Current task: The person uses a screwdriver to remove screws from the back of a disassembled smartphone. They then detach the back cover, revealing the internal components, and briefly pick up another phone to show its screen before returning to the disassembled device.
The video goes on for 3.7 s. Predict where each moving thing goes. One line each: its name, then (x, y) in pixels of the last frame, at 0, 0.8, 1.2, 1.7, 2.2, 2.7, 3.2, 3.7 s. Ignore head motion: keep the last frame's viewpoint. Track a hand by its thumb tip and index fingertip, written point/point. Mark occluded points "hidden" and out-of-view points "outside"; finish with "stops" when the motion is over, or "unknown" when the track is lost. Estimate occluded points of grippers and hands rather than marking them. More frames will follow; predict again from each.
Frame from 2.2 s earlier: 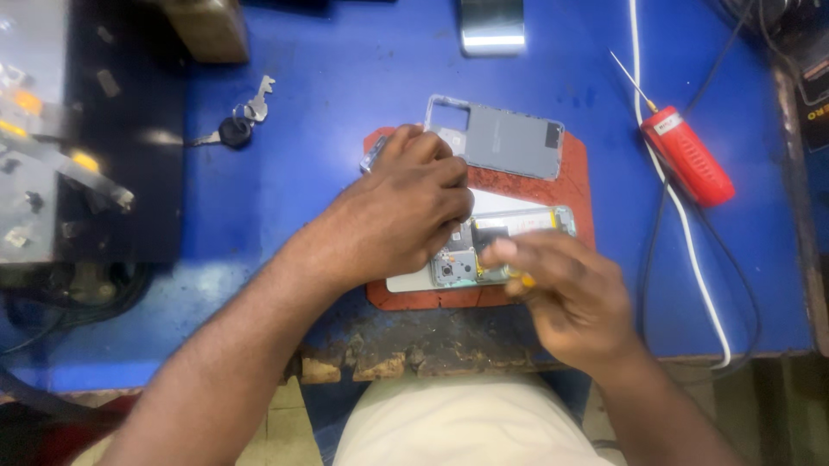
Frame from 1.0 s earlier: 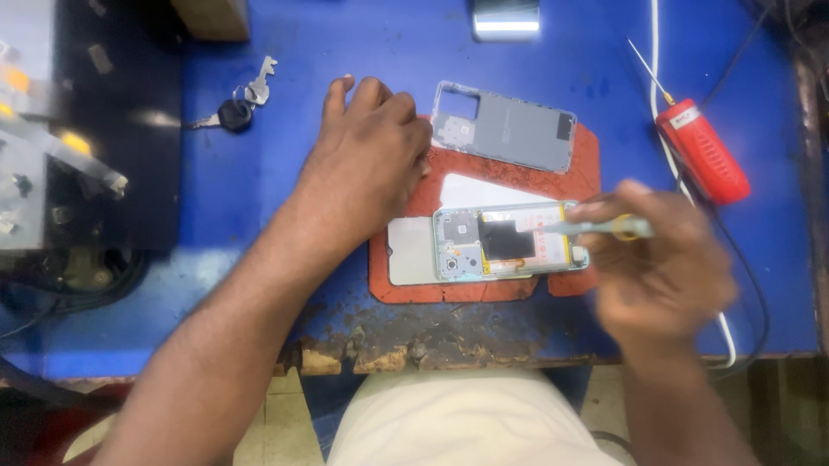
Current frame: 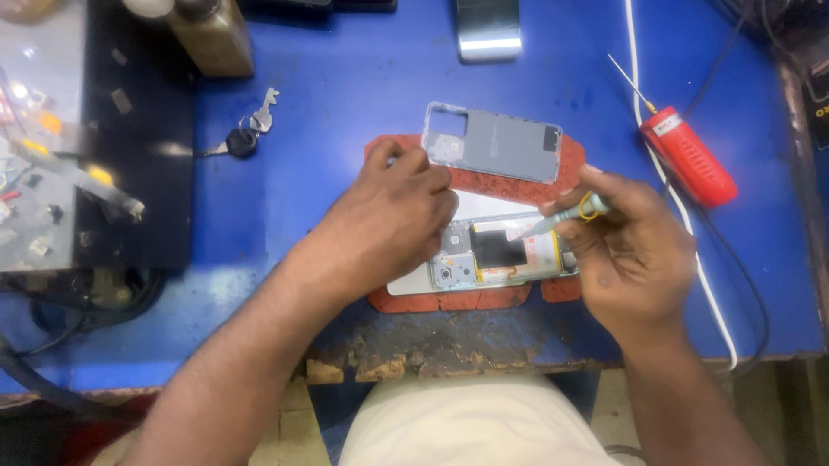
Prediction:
light blue precision screwdriver: (565, 217) (641, 195) hidden hidden hidden (639, 223) stops
black touchscreen smartphone: (488, 26) (488, 26) outside outside outside outside outside outside
left hand: (437, 223)/(429, 215) (440, 218)/(439, 205) (444, 218)/(444, 207) (449, 220)/(440, 202) (449, 213)/(461, 198) (434, 197)/(466, 180) (415, 167)/(429, 160) (430, 138)/(452, 103)
right hand: (560, 218)/(584, 173) (623, 198)/(636, 155) (517, 29)/outside outside (450, 55)/outside (233, 80)/outside (239, 131)/outside (281, 146)/outside

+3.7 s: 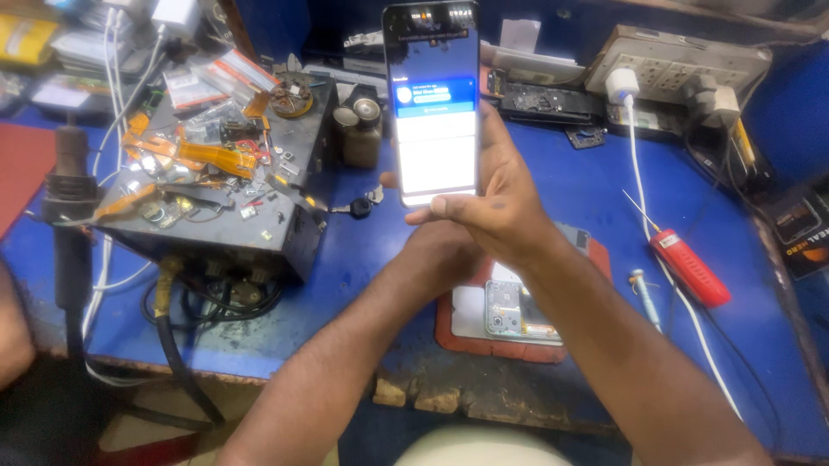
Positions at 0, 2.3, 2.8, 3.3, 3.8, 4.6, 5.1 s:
opened phone body with battery: (525, 315) (531, 324) (532, 336) (536, 337) (553, 348) (562, 344) (527, 310)
teal phone mid-frame: (517, 313) (531, 322) (532, 335) (537, 335) (554, 346) (564, 342) (531, 306)
left hand: (488, 228)/(504, 208) (267, 338)/(259, 321) (451, 352)/(449, 305) (494, 366)/(479, 277) (472, 298)/(505, 282) (449, 282)/(477, 248) (532, 288)/(498, 264)
right hand: (434, 199)/(447, 90) (558, 365)/(556, 290) (560, 378)/(568, 298) (565, 385)/(578, 305) (585, 391)/(587, 318) (595, 389)/(595, 319) (591, 350)/(580, 318)

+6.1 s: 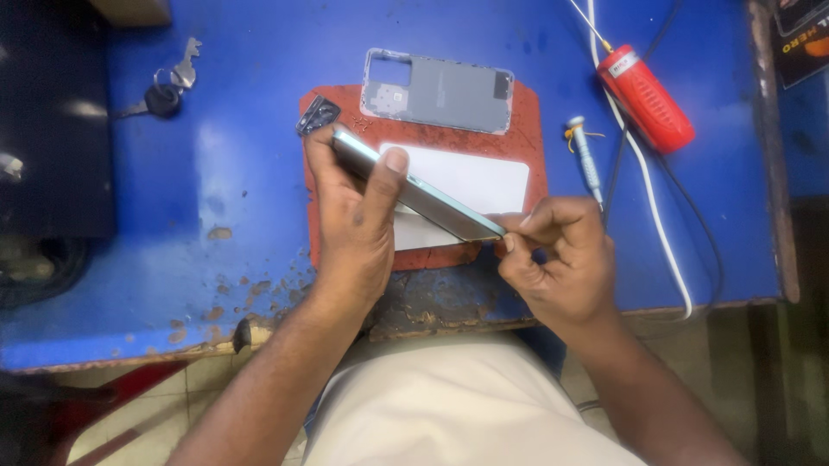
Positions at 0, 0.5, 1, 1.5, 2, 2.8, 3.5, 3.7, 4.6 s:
opened phone body with battery: (418, 185) (419, 187) (415, 194) (418, 196) (392, 202) (458, 213) (479, 202) (483, 200) (478, 183)
teal phone mid-frame: (421, 181) (420, 185) (419, 191) (420, 190) (388, 186) (457, 188) (482, 189) (486, 187) (481, 169)
left hand: (392, 155)/(346, 121) (396, 161)/(355, 133) (409, 171)/(360, 140) (400, 192)/(369, 154) (453, 224)/(391, 162) (509, 221)/(440, 151) (504, 224)/(403, 106) (504, 226)/(422, 110) (503, 214)/(403, 110)
right hand: (509, 234)/(534, 220) (503, 232)/(538, 226) (487, 222)/(515, 202) (432, 202)/(466, 179) (377, 217)/(432, 161) (483, 188)/(554, 157) (535, 204)/(588, 169) (528, 204)/(563, 159) (602, 160)/(669, 111)

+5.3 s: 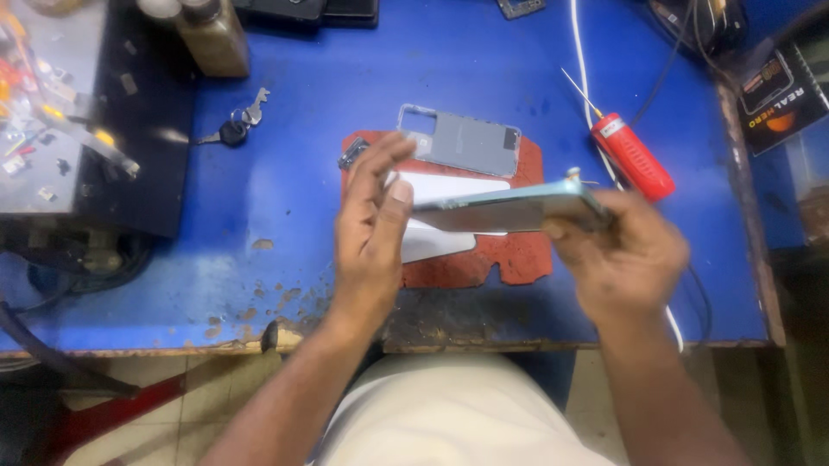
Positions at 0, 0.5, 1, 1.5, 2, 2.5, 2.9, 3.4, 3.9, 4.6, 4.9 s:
opened phone body with battery: (505, 210) (503, 224) (489, 233) (484, 237) (455, 241) (438, 243) (432, 247) (456, 247) (460, 252) (486, 249) (501, 225)
teal phone mid-frame: (505, 198) (503, 214) (486, 220) (481, 224) (449, 225) (433, 224) (425, 232) (455, 239) (462, 249) (491, 230) (504, 217)
left hand: (405, 188)/(408, 143) (464, 212)/(469, 184) (451, 222)/(463, 205) (439, 232)/(449, 222) (428, 238)/(430, 218) (427, 238)/(397, 243) (413, 244)/(409, 233) (381, 264)/(393, 237) (412, 281)/(397, 263) (467, 262)/(470, 221) (479, 266)/(489, 180)
right hand: (550, 219)/(565, 202) (491, 223)/(537, 151) (444, 262)/(517, 184) (457, 251)/(506, 190) (437, 275)/(451, 185) (429, 279)/(428, 196) (443, 274)/(418, 201) (492, 251)/(496, 224) (489, 255)/(492, 213) (498, 244)/(518, 201) (528, 216)/(549, 156)

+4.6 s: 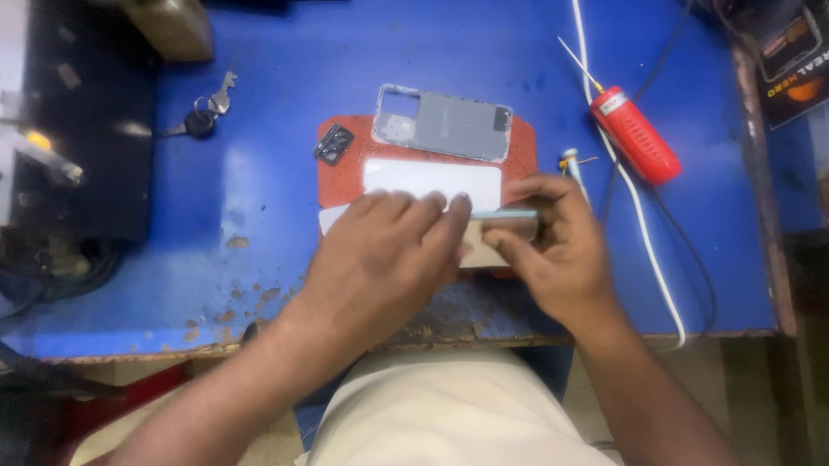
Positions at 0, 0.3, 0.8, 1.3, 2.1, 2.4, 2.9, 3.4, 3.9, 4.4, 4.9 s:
opened phone body with battery: (477, 238) (491, 214) (378, 186) (379, 202) (380, 207) (375, 206) (388, 218) (391, 225) (386, 226) (390, 228) (397, 235)
teal phone mid-frame: (482, 217) (495, 204) (380, 186) (394, 194) (421, 169) (413, 172) (391, 162) (402, 166) (409, 169) (409, 170) (415, 173)
left hand: (455, 253)/(457, 209) (468, 257)/(476, 165) (401, 245)/(343, 130) (400, 256)/(336, 143) (395, 258)/(319, 130) (395, 259)/(319, 133) (410, 271)/(339, 141) (408, 284)/(355, 146) (402, 283)/(358, 149) (401, 284)/(364, 152) (406, 290)/(375, 154)
right hand: (490, 231)/(513, 184) (521, 204)/(546, 134) (441, 282)/(432, 199) (459, 280)/(442, 204) (484, 234)/(468, 195) (474, 234)/(468, 168) (420, 228)/(396, 212) (402, 244)/(393, 223) (412, 244)/(393, 230) (411, 238)/(388, 223) (413, 239)/(402, 218)

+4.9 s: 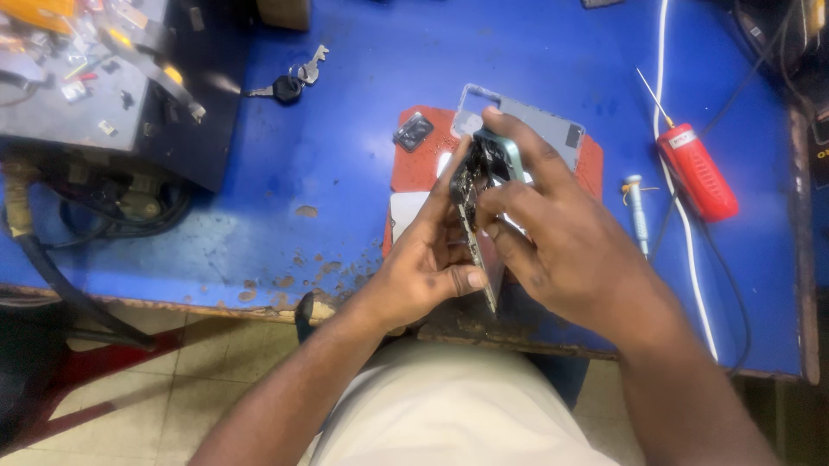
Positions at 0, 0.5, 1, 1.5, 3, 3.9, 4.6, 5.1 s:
opened phone body with battery: (477, 229) (463, 209) (475, 173) (520, 106) (509, 135) (385, 29) (387, 38) (394, 31)
teal phone mid-frame: (505, 172) (601, 152) (603, 134) (610, 133) (610, 133) (610, 133) (610, 133) hidden
white phone-shaped sheet: (534, 188) (534, 188) (534, 188) (534, 188) (534, 188) (501, 175) (476, 213) (644, 111)
grey phone-shaped sheet: (407, 211) (407, 211) (407, 211) (407, 211) (407, 211) (407, 211) (424, 195) (606, 45)
left hand: (488, 282)/(458, 149) (437, 232)/(462, 150) (416, 153)/(507, 144) (476, 49)/(556, 77) (464, 89)/(534, 122) (314, 5)/(398, 5) (310, 7)/(402, 10) (332, 12)/(405, 9)
right hand: (490, 235)/(489, 213) (628, 132)/(623, 116) (614, 122)/(640, 114) (645, 73)/(649, 63) (572, 117)/(564, 120) (514, 198)/(514, 160) (482, 258)/(474, 186) (645, 121)/(659, 80)

